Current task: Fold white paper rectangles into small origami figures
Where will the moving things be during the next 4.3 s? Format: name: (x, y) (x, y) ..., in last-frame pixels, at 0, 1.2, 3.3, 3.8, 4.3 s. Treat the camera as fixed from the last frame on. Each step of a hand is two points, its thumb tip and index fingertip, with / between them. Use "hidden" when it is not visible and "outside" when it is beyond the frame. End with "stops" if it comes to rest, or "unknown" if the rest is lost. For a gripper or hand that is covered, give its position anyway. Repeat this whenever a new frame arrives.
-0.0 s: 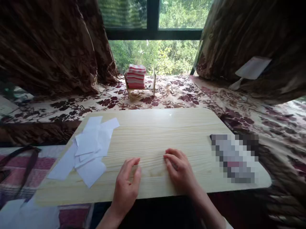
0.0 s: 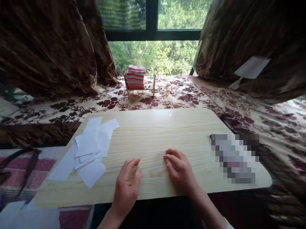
white paper rectangle: (87, 144) (87, 144) (87, 148) (88, 146) (81, 144)
left hand: (138, 169)/(140, 162) (68, 139)/(64, 136) (90, 131)/(88, 129) (92, 134)/(90, 133) (110, 127)/(105, 122)
right hand: (167, 160)/(163, 157) (166, 165)/(162, 160) (167, 160)/(162, 158) (177, 162)/(172, 154) (220, 158)/(237, 149)

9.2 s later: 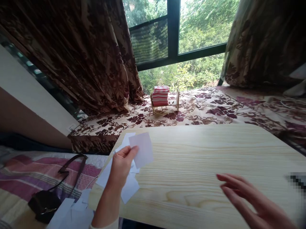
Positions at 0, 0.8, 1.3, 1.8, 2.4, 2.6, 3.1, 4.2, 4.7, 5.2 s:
white paper rectangle: (141, 149) (203, 209) (200, 206) (194, 194) (200, 195) (199, 195) (200, 198) (211, 210) (216, 214) (215, 216)
left hand: (138, 147)/(140, 149) (197, 193)/(198, 198) (188, 184)/(191, 200) (189, 187)/(190, 187) (196, 195)/(196, 202) (197, 196)/(196, 203) (193, 199)/(186, 188) unknown
right hand: (221, 193)/(217, 179) (201, 194)/(196, 195) (201, 194)/(197, 200) (205, 194)/(198, 177) (207, 198)/(205, 184) (212, 198)/(209, 186) (213, 198)/(211, 206) (218, 199)/(218, 191) (216, 195)/(207, 200) (217, 198)/(211, 209)

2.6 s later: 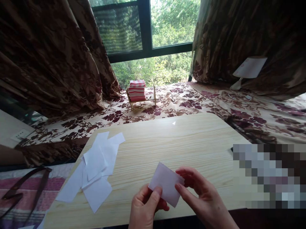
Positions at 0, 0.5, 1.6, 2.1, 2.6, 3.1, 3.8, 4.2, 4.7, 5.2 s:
white paper rectangle: (166, 184) (167, 187) (173, 197) (177, 199) (176, 201) (176, 205) stops
left hand: (163, 186)/(164, 192) (160, 190)/(156, 180) unknown
right hand: (176, 184)/(175, 173) (176, 184)/(176, 191) (179, 184)/(181, 176) (177, 181)/(171, 187) (178, 184)/(175, 195) (175, 187)/(173, 199) (174, 188)/(169, 187) stops

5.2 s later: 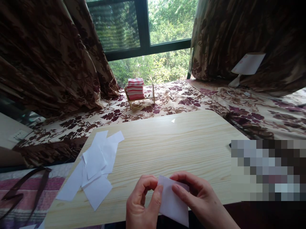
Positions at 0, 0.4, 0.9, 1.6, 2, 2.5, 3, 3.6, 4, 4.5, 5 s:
white paper rectangle: (173, 200) (173, 202) (173, 203) (175, 192) (173, 200) (166, 177) (167, 172) (134, 165) (155, 169) (157, 171) (159, 172)
left hand: (162, 186)/(159, 188) (162, 186)/(158, 191) (162, 187)/(157, 193) (162, 195)/(162, 193) (168, 196)/(174, 212) (161, 183)/(164, 196) (160, 187)/(165, 190) (139, 179)/(137, 188) (156, 182)/(156, 197) (159, 185)/(159, 200) (162, 186)/(163, 196)
right hand: (172, 185)/(168, 184) (172, 186)/(168, 182) (171, 185)/(168, 189) (174, 171)/(173, 180) (167, 176)/(168, 188) (162, 185)/(157, 185) (165, 182)/(164, 188) (190, 161)/(191, 167) (172, 173)/(168, 174) (173, 174)/(171, 170) (174, 173)/(171, 170)

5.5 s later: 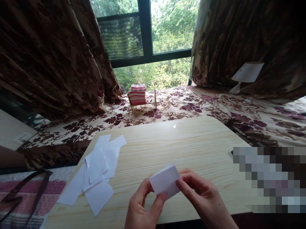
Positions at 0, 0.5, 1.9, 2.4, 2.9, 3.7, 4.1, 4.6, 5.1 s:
white paper rectangle: (165, 181) (167, 185) (169, 188) (170, 197) (171, 198) (141, 171) (163, 177) (174, 171) (169, 172)
left hand: (164, 191)/(161, 179) (160, 184)/(163, 180) (162, 189)/(163, 195) (164, 188)/(164, 192) (164, 185)/(165, 195) (133, 170)/(130, 167) (163, 177)/(162, 181) (148, 181)/(147, 196) (167, 183)/(167, 192)
right hand: (178, 180)/(176, 191) (178, 185)/(178, 194) (172, 181)/(171, 174) (173, 179)/(177, 187) (175, 173)/(178, 188) (189, 171)/(191, 186) (170, 176)/(173, 189) (183, 174)/(184, 185) (169, 185)/(163, 187)

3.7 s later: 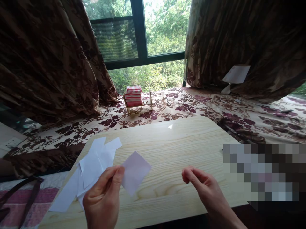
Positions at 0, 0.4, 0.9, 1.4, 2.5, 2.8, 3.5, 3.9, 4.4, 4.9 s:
white paper rectangle: (135, 172) (157, 177) (168, 170) (163, 172) (166, 192) (166, 192) (164, 186) (164, 186) (164, 189) (177, 179)
left hand: (127, 171)/(125, 169) (156, 177)/(157, 181) (143, 181)/(142, 196) (161, 182)/(162, 192) (159, 187)/(166, 197) (157, 188)/(165, 198) (158, 182)/(159, 200) (160, 185)/(164, 198) (161, 181)/(162, 198) (148, 183)/(150, 194)
right hand: (182, 170)/(184, 184) (163, 175)/(166, 188) (176, 173)/(178, 184) (162, 184)/(157, 186) (168, 190)/(160, 192) (173, 193)/(160, 192) (173, 175)/(167, 178) (164, 174)/(167, 186) (163, 178)/(166, 187) (177, 171)/(179, 180)

